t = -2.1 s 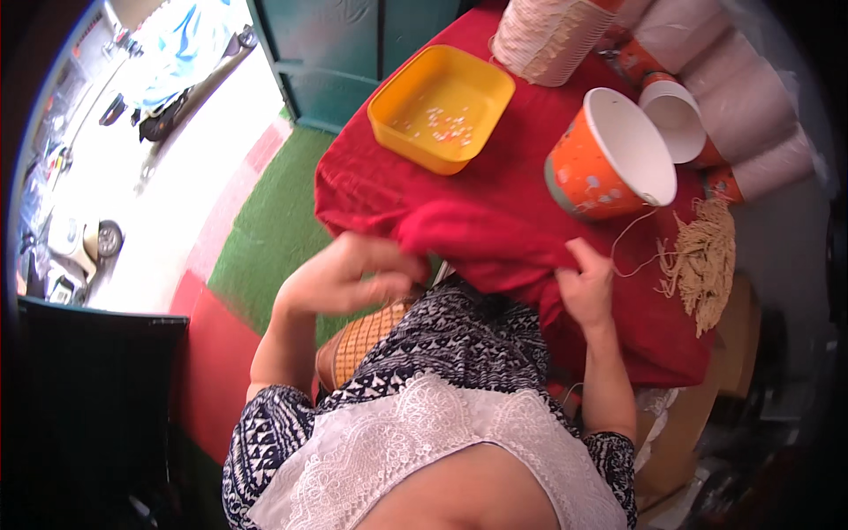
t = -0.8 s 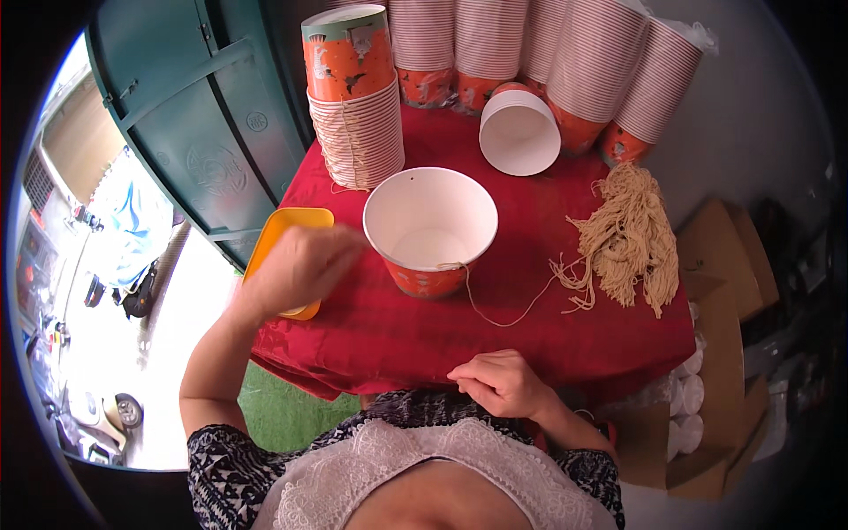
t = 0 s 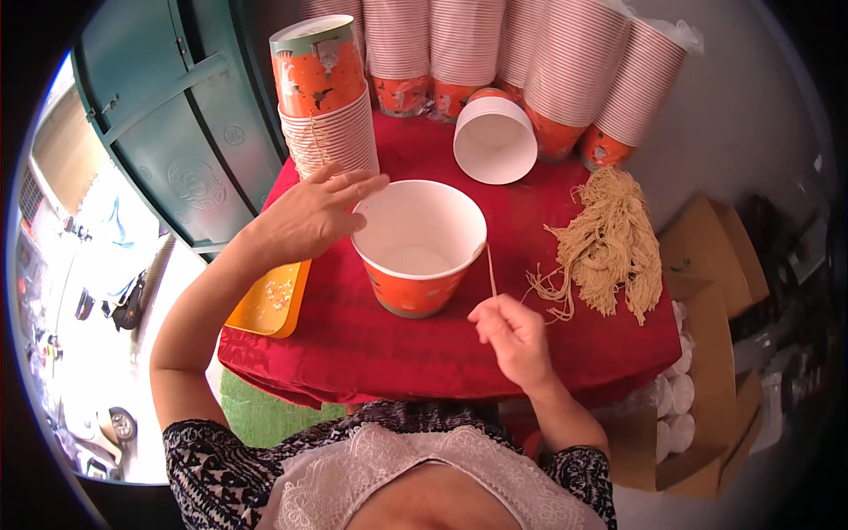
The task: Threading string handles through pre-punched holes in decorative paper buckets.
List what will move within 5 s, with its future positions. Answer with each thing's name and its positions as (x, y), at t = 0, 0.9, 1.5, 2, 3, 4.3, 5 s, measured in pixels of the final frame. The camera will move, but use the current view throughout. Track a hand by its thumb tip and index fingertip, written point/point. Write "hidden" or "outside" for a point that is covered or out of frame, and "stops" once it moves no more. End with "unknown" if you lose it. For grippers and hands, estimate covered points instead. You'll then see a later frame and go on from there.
beige string handle: (493, 285) (477, 247) (480, 264) (472, 271) (475, 267) (476, 261) (468, 263)
left hand: (350, 227)/(351, 221) (429, 284)/(447, 248) (451, 338)/(443, 333) (422, 336)/(412, 333) (397, 289)/(397, 283) (424, 296)/(414, 297) (442, 291)/(441, 290)
right hand: (482, 310)/(473, 320) (533, 253)/(503, 264) (517, 284)/(504, 279) (450, 335)/(455, 332) (451, 322)/(463, 333) (449, 319)/(455, 314) (488, 284)/(486, 266)

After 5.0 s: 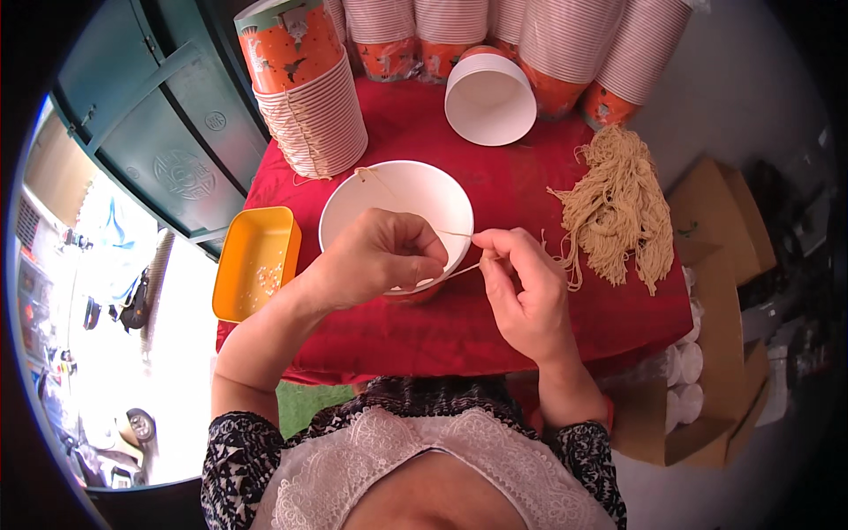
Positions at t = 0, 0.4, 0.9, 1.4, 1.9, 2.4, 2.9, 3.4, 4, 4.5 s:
beige string handle: (464, 236) (427, 197) (445, 247) (444, 245) (438, 240) (443, 246) (443, 253) (443, 258) (438, 266) (439, 253)
left hand: (436, 268)/(435, 267) (438, 271)/(438, 265) (434, 273)/(437, 267) (437, 273)/(437, 266) (438, 263)/(433, 257) (435, 265)/(430, 260) (434, 271)/(431, 263) (430, 257)/(422, 251) (420, 249)/(417, 245) (415, 266)/(417, 259)
right hand: (487, 259)/(483, 239) (437, 234)/(420, 220) (464, 265)/(465, 252) (455, 262)/(458, 254) (449, 274)/(451, 269) (454, 259)/(450, 248) (452, 264)/(448, 253) (452, 271)/(462, 268) (453, 285)/(456, 274) (446, 273)/(451, 267)

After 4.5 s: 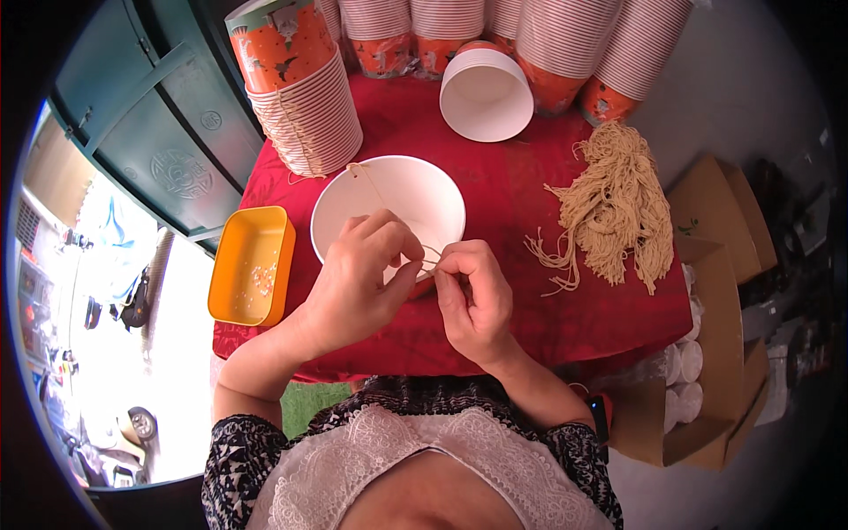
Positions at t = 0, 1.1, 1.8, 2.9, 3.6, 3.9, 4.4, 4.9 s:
orange Halloween paper bucket: (388, 212) (389, 214) (389, 214) (393, 218) (377, 174) (334, 172) (157, 80) outside
beige string handle: (431, 253) (429, 245) (419, 239) (453, 227) (432, 150) (457, 246) (186, 152) (236, 72)
left hand: (407, 266)/(409, 259) (416, 270)/(419, 264) (415, 289)/(428, 268) (390, 280)/(397, 286) (360, 293)/(341, 267) (297, 281)/(290, 273) (110, 140)/(105, 140) outside
right hand: (439, 273)/(443, 267) (432, 281)/(435, 273) (434, 277)/(435, 274) (461, 251)/(470, 241) (452, 238)/(462, 229) (422, 250)/(420, 239) (482, 284)/(478, 268) (492, 294)/(486, 290)

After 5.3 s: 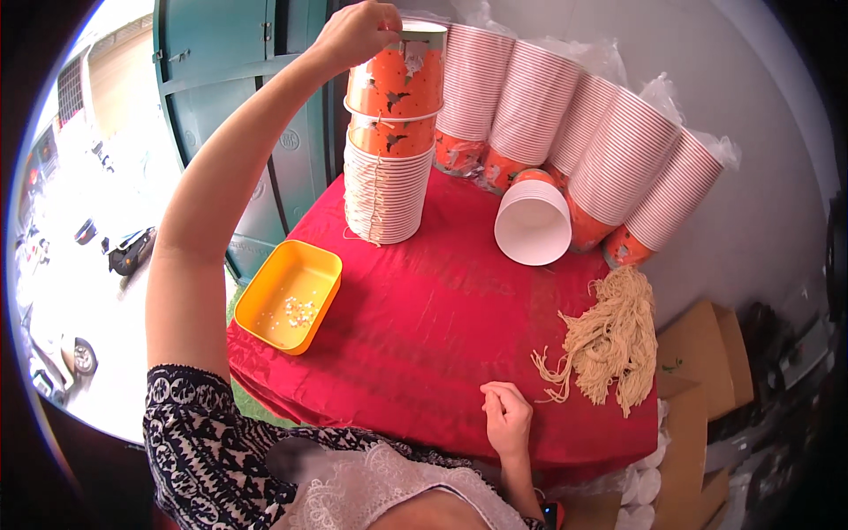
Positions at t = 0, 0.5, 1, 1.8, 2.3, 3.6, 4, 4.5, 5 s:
orange Halloween paper bucket: (396, 72) (398, 98) (398, 104) (399, 109) (404, 121) stops
orange Halloween paper bucket: (533, 223) (533, 223) (533, 223) (533, 223) (533, 223) (533, 244) (523, 244) (483, 260) (491, 277)
left hand: (392, 36)/(391, 29) (400, 63)/(400, 56) (399, 71)/(399, 63) (396, 80)/(393, 72) (468, 178)/(465, 173) (491, 225)/(490, 215) (448, 241)/(448, 230) (435, 264)/(432, 262) (445, 274)/(440, 271)
right hand: (492, 392)/(487, 387) (492, 393)/(486, 390) (492, 393)/(486, 390) (490, 396)/(485, 393) (546, 332)/(548, 326) (571, 259)/(571, 247) (559, 280)/(545, 280) (536, 290)/(539, 281) (527, 306)/(521, 305)

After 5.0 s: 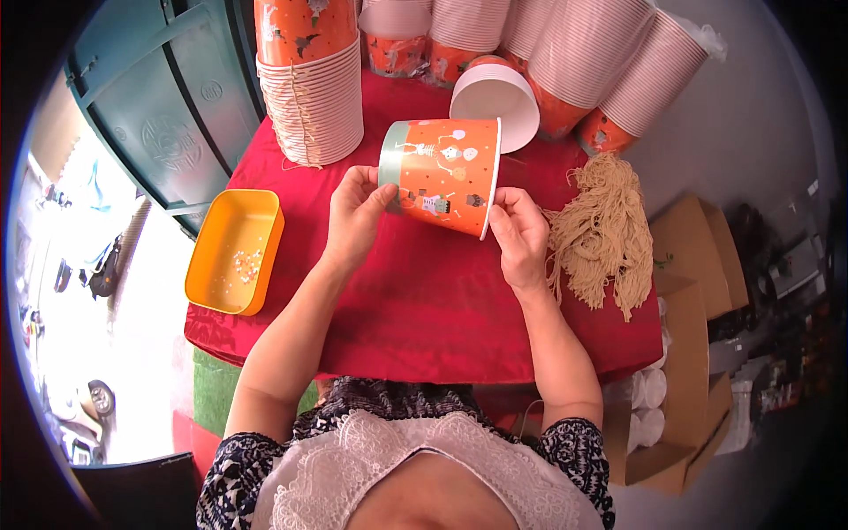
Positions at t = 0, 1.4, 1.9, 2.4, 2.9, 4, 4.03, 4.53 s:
orange Halloween paper bucket: (443, 176) (464, 180) (461, 181) (445, 169) (410, 195) (404, 200) stops
left hand: (390, 183)/(384, 181) (430, 231)/(422, 223) (423, 231)/(420, 225) (406, 220)/(403, 214) (222, 242)/(219, 241) (337, 274)/(336, 266) (344, 277)/(343, 270) (401, 311)/(410, 288)
right hand: (491, 204)/(485, 204) (436, 242)/(444, 236) (435, 240)/(444, 234) (466, 218)/(469, 209) (444, 243)/(443, 229) (529, 279)/(531, 278) (526, 279)/(526, 277) (467, 301)/(463, 296)

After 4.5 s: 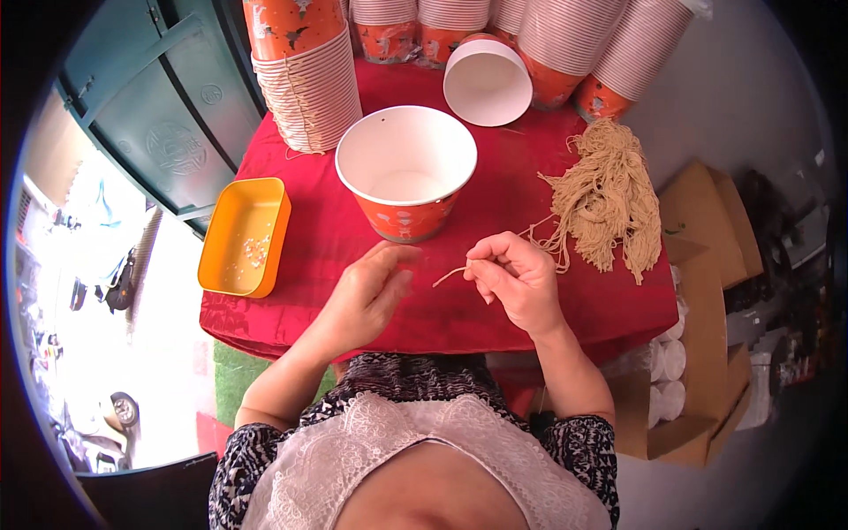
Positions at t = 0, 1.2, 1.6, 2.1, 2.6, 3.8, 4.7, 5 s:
orange Halloween paper bucket: (405, 172) (405, 172) (405, 170) (405, 170) (407, 173) (394, 184) stops
beige string handle: (519, 236) (510, 237) (519, 231) (519, 229) (519, 228) (529, 218) (466, 195) (467, 185)
left hand: (409, 277)/(417, 255) (390, 245)/(386, 246) (371, 223)/(360, 228) (373, 225)/(362, 232) (409, 180)/(439, 161) (448, 190)/(444, 203) (455, 205)/(452, 203) (460, 204)/(454, 203)
right hand: (474, 263)/(469, 259) (449, 253)/(453, 259) (447, 233)/(459, 239) (449, 225)/(455, 234) (441, 215)/(452, 221) (450, 228)/(449, 221) (477, 195)/(473, 191) (484, 192)/(485, 182)

